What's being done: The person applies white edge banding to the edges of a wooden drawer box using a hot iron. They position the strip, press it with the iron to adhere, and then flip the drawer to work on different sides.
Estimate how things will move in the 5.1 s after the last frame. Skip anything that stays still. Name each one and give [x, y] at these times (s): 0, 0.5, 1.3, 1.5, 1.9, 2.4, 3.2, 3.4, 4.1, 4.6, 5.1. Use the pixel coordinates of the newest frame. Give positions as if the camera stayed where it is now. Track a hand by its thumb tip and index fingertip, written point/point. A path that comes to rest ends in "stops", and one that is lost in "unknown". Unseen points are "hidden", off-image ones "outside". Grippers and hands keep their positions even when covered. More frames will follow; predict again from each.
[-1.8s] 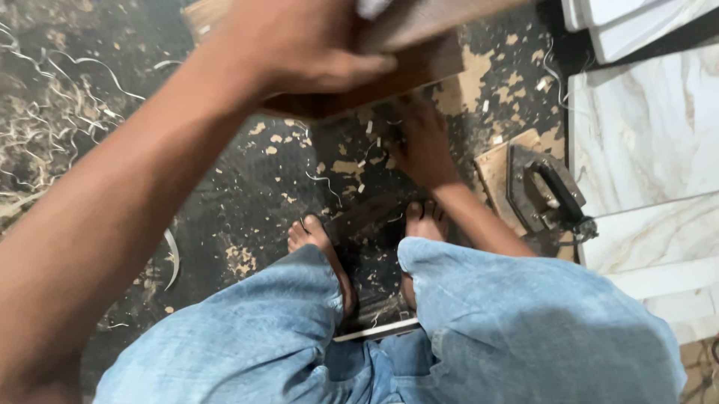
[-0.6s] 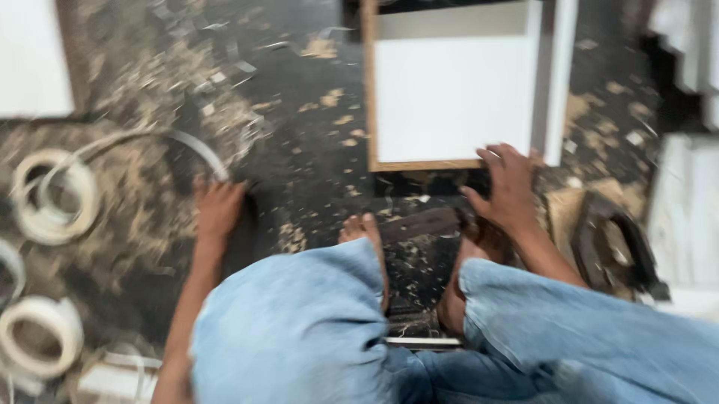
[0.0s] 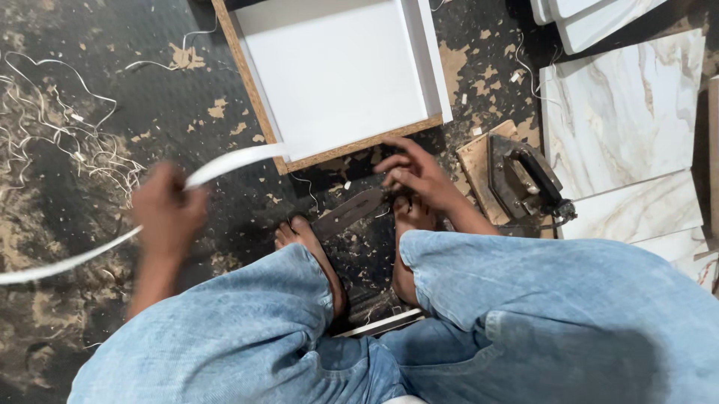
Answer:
white edge banding strip: [124, 238] [204, 233] [188, 242] [191, 224] [197, 185] [225, 201] [222, 193] [218, 194] [206, 198] [203, 202] [195, 208]
old metal iron with black handle: [524, 180] [524, 180] [524, 180] [524, 180] [524, 180] [524, 180] [513, 176] [516, 177] [460, 130] [449, 122] [412, 132]
black power connector with cord: [564, 211] [564, 211] [564, 211] [564, 211] [564, 211] [564, 211] hidden hidden [502, 183] [492, 170] [458, 173]
left hand: [199, 184]/[183, 190] [290, 196]/[287, 177] [283, 198]/[276, 172] [289, 176]/[283, 159] [312, 176]/[312, 154] [406, 145]/[415, 130] [405, 144]/[414, 131] [410, 141]/[413, 132] [408, 143]/[412, 133] [393, 147]/[401, 134] [362, 157]/[364, 140]
right hand: [390, 173]/[384, 142] [422, 154]/[418, 143] [445, 138]/[439, 122] [449, 127]/[444, 110] [434, 130]/[432, 117] [433, 133]/[432, 117] [517, 150]/[521, 175] [514, 154]/[514, 178] [458, 98]/[476, 130] [446, 93]/[464, 126] [400, 107]/[422, 135]

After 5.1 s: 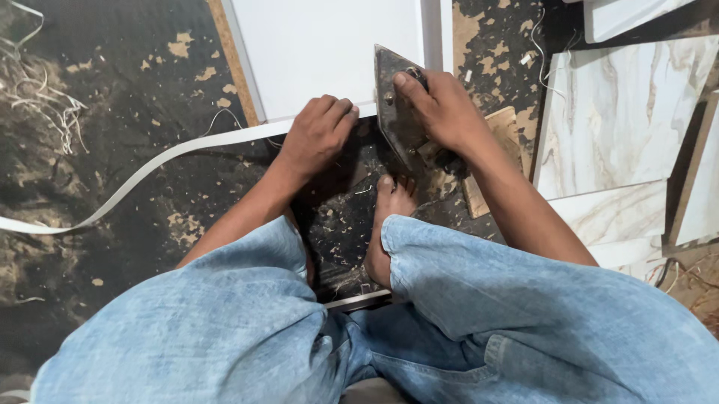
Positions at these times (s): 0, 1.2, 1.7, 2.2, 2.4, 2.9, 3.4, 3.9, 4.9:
white edge banding strip: [146, 168] [103, 190] [105, 191] [104, 191] [104, 186] [110, 200] [84, 185] [63, 204] [63, 204]
old metal iron with black handle: [409, 109] [287, 130] stops
black power connector with cord: [453, 164] [331, 184] [327, 186] [329, 186] [326, 187] [329, 185] [328, 188] stops
left hand: [348, 126]/[353, 107] [264, 137]/[261, 131] [266, 136]/[263, 129] [269, 134]/[263, 130] [266, 129]/[257, 121] [262, 122]/[255, 128] [270, 127]/[265, 130] [226, 139]/[216, 126] [243, 152]/[259, 120]
right hand: [398, 76]/[417, 111] [279, 90]/[308, 124] [274, 87]/[304, 123] [276, 88]/[312, 125] [275, 88]/[310, 124] [274, 88]/[311, 122] [272, 88]/[310, 124] [270, 90]/[304, 124] [261, 91]/[297, 130]

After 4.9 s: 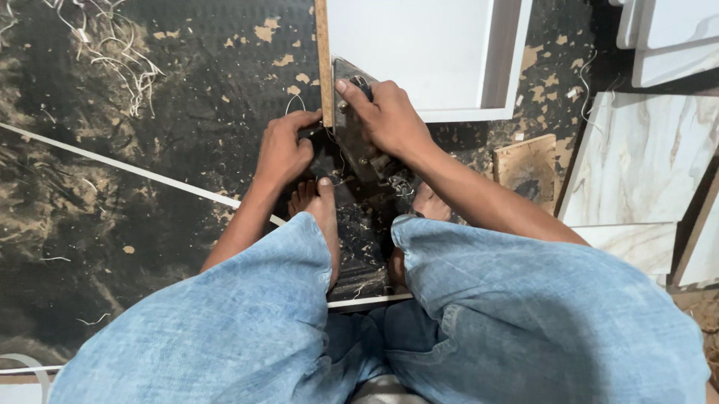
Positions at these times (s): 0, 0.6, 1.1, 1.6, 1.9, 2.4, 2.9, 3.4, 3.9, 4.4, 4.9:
old metal iron with black handle: [364, 121] [365, 122] [368, 122] [426, 116] [450, 116] [482, 113] stops
black power connector with cord: [401, 182] [401, 181] [405, 180] [454, 172] [477, 172] [506, 165] stops
left hand: [299, 140]/[319, 112] [299, 140]/[318, 111] [300, 132]/[312, 110] [355, 72]/[345, 35] [340, 77]/[337, 46] [337, 80]/[333, 51] [337, 78]/[335, 58] [364, 124]/[360, 112] [376, 131]/[375, 95] [362, 122]/[374, 95] [367, 127]/[375, 101]
right hand: [341, 83]/[363, 125] [340, 83]/[362, 124] [344, 85]/[366, 125] [419, 71]/[432, 116] [451, 70]/[457, 114] [493, 64]/[497, 108] stops

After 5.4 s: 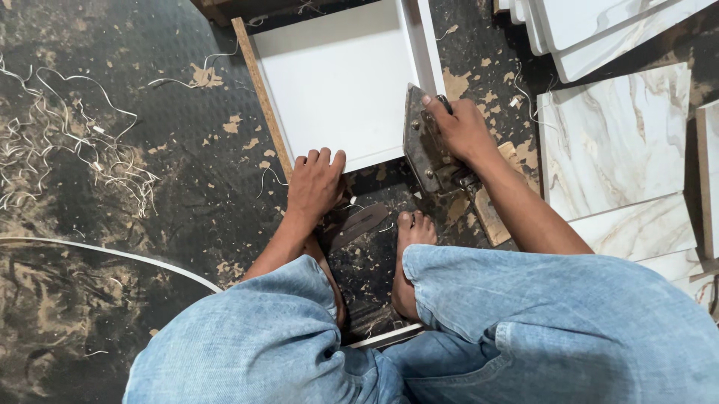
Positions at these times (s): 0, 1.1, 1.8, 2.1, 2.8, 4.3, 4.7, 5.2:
old metal iron with black handle: [435, 143] [335, 174] [322, 179] [321, 179] [326, 177] [436, 147] [436, 146] [414, 152]
black power connector with cord: [469, 182] [375, 213] [362, 216] [361, 215] [362, 209] [472, 184] [470, 183] [450, 192]
left hand: [339, 176]/[338, 157] [271, 172]/[288, 160] [276, 169]/[291, 156] [281, 171]/[292, 156] [304, 207]/[296, 168] [327, 145]/[315, 148] [351, 171]/[338, 137] [344, 173]/[338, 143]
right hand: [428, 99]/[445, 134] [311, 146]/[335, 174] [297, 149]/[322, 178] [297, 147]/[322, 177] [300, 143]/[318, 163] [430, 106]/[441, 138] [429, 105]/[441, 139] [403, 118]/[419, 149]

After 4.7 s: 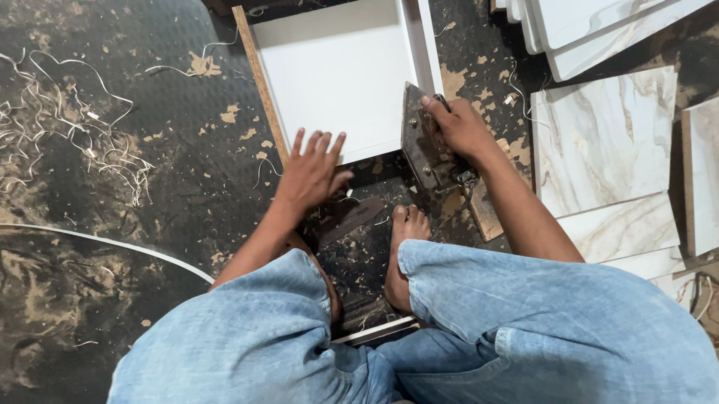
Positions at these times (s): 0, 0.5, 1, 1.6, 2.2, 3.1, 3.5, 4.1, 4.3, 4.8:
old metal iron with black handle: [433, 140] [411, 145] [430, 143] [498, 183] stops
black power connector with cord: [465, 177] [446, 185] [461, 183] [495, 201] [527, 218] [527, 218] [527, 218] hidden hidden hidden
left hand: [347, 165]/[335, 130] [341, 166]/[335, 136] [342, 166]/[333, 138] [345, 170]/[339, 140] [336, 136]/[329, 151] stops
right hand: [426, 100]/[437, 134] [401, 112]/[415, 144] [424, 102]/[438, 138] [508, 147]/[507, 176] [355, 150]/[346, 124] [395, 165]/[396, 117] [394, 164]/[395, 120] [431, 148]/[436, 135] stops

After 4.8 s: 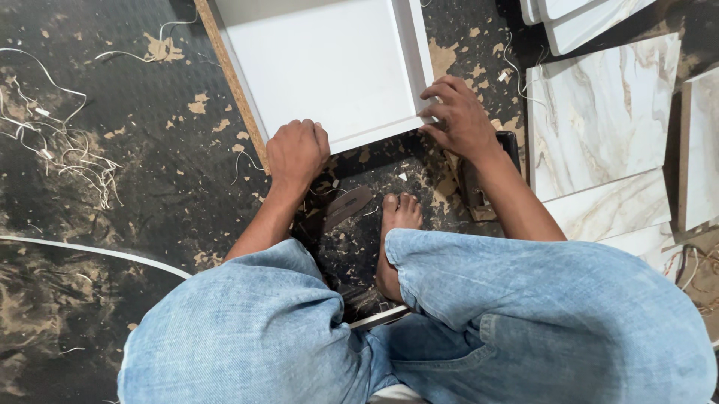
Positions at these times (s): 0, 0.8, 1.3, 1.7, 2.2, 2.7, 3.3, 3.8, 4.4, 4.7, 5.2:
black power connector with cord: hidden [519, 213] [517, 215] [503, 232] [491, 224] [529, 236] [507, 210] [508, 211] [511, 209] stops
left hand: [319, 120]/[311, 136] [212, 117]/[215, 112] [242, 134]/[238, 110] [254, 130]/[245, 107] [250, 132]/[239, 109] [253, 135]/[241, 116] [253, 148]/[239, 128] [269, 155]/[254, 139] [270, 155]/[254, 139] [275, 157]/[261, 140] [281, 157]/[269, 142]
right hand: [420, 131]/[424, 116] [508, 214]/[525, 195] [494, 215]/[520, 201] [529, 258]/[522, 248] [498, 204]/[495, 210] [519, 234]/[528, 228] [487, 219]/[495, 215] [488, 216]/[512, 207] [484, 209]/[520, 200] [495, 214]/[528, 207] [498, 215]/[532, 210]

